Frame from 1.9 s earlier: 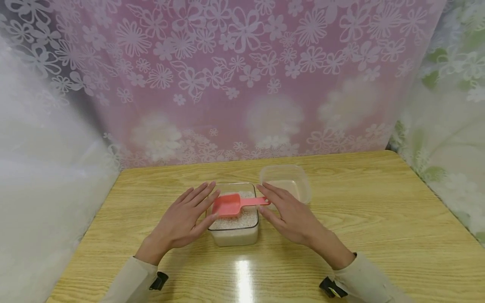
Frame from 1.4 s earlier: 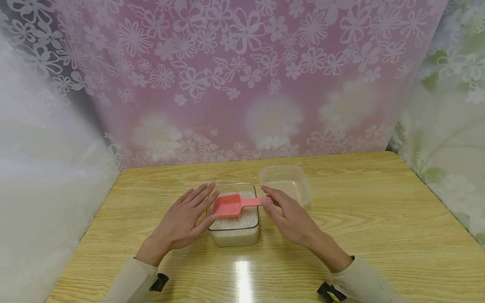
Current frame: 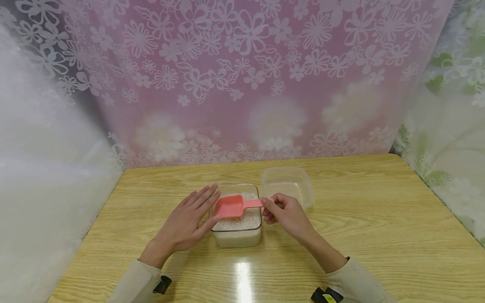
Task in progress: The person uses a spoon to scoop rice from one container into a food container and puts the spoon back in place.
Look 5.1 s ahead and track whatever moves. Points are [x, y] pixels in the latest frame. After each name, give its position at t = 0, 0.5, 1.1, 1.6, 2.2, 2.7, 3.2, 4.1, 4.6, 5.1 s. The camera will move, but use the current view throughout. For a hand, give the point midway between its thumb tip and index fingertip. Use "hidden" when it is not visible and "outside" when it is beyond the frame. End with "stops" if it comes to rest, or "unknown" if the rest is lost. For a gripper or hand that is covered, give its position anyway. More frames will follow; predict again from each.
pink plastic scoop: [239, 205] [247, 200] [251, 186] [252, 186] [249, 193] [247, 197] [243, 200] [242, 201] [247, 198] [253, 191]
right hand: [269, 205] [274, 191] [277, 174] [270, 170] [268, 177] [268, 182] [263, 184] [266, 186] [274, 186] [281, 180]

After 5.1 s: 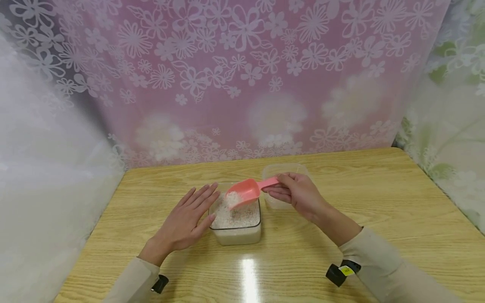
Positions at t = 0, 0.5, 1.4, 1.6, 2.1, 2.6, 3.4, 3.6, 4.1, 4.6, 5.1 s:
pink plastic scoop: [252, 189] [260, 181] [292, 172] [296, 173] [291, 180] [289, 184] [291, 184] [292, 184] [292, 188] [297, 181] [297, 182]
right hand: [279, 177] [289, 170] [317, 164] [318, 165] [315, 169] [312, 172] [313, 170] [313, 170] [312, 173] [312, 168] [318, 168]

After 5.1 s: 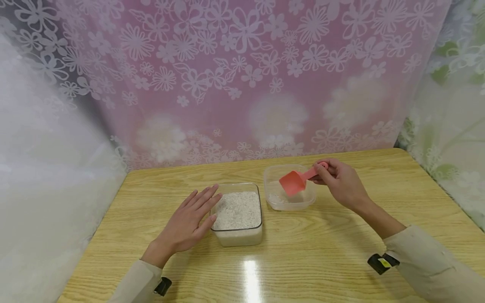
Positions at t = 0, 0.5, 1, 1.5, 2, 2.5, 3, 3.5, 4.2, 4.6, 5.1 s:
pink plastic scoop: [299, 180] [301, 167] [276, 182] [260, 192] [252, 203] [248, 207] [245, 209] [246, 207] [255, 193] [262, 186] [286, 167]
right hand: [318, 166] [328, 158] [302, 166] [277, 174] [267, 184] [267, 192] [266, 194] [272, 193] [283, 182] [289, 174] [312, 160]

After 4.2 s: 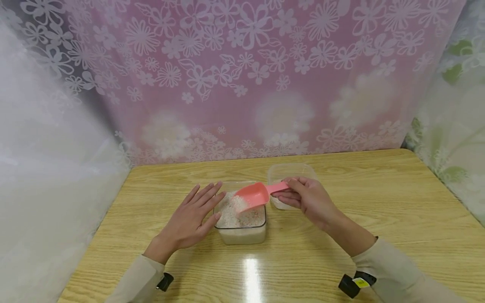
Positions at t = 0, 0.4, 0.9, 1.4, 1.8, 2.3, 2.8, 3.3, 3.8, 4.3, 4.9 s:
pink plastic scoop: [260, 193] [268, 185] [292, 167] [302, 165] [299, 171] [296, 173] [294, 172] [294, 172] [295, 171] [298, 169] [309, 165]
right hand: [288, 181] [295, 174] [319, 160] [327, 160] [323, 163] [319, 164] [317, 162] [317, 161] [314, 159] [316, 158] [335, 149]

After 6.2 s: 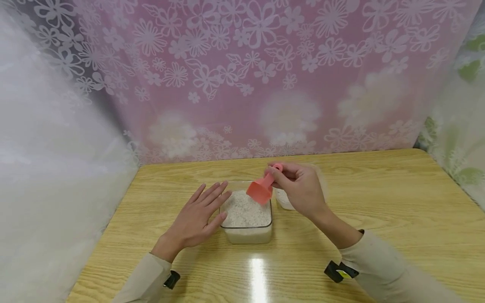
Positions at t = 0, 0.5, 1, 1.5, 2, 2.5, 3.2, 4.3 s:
pink plastic scoop: [263, 188] [261, 198] [259, 201] [259, 201] [261, 195] [265, 188] [275, 181] [310, 170]
right hand: [272, 169] [274, 175] [275, 178] [280, 179] [284, 175] [290, 169] [301, 165] [337, 160]

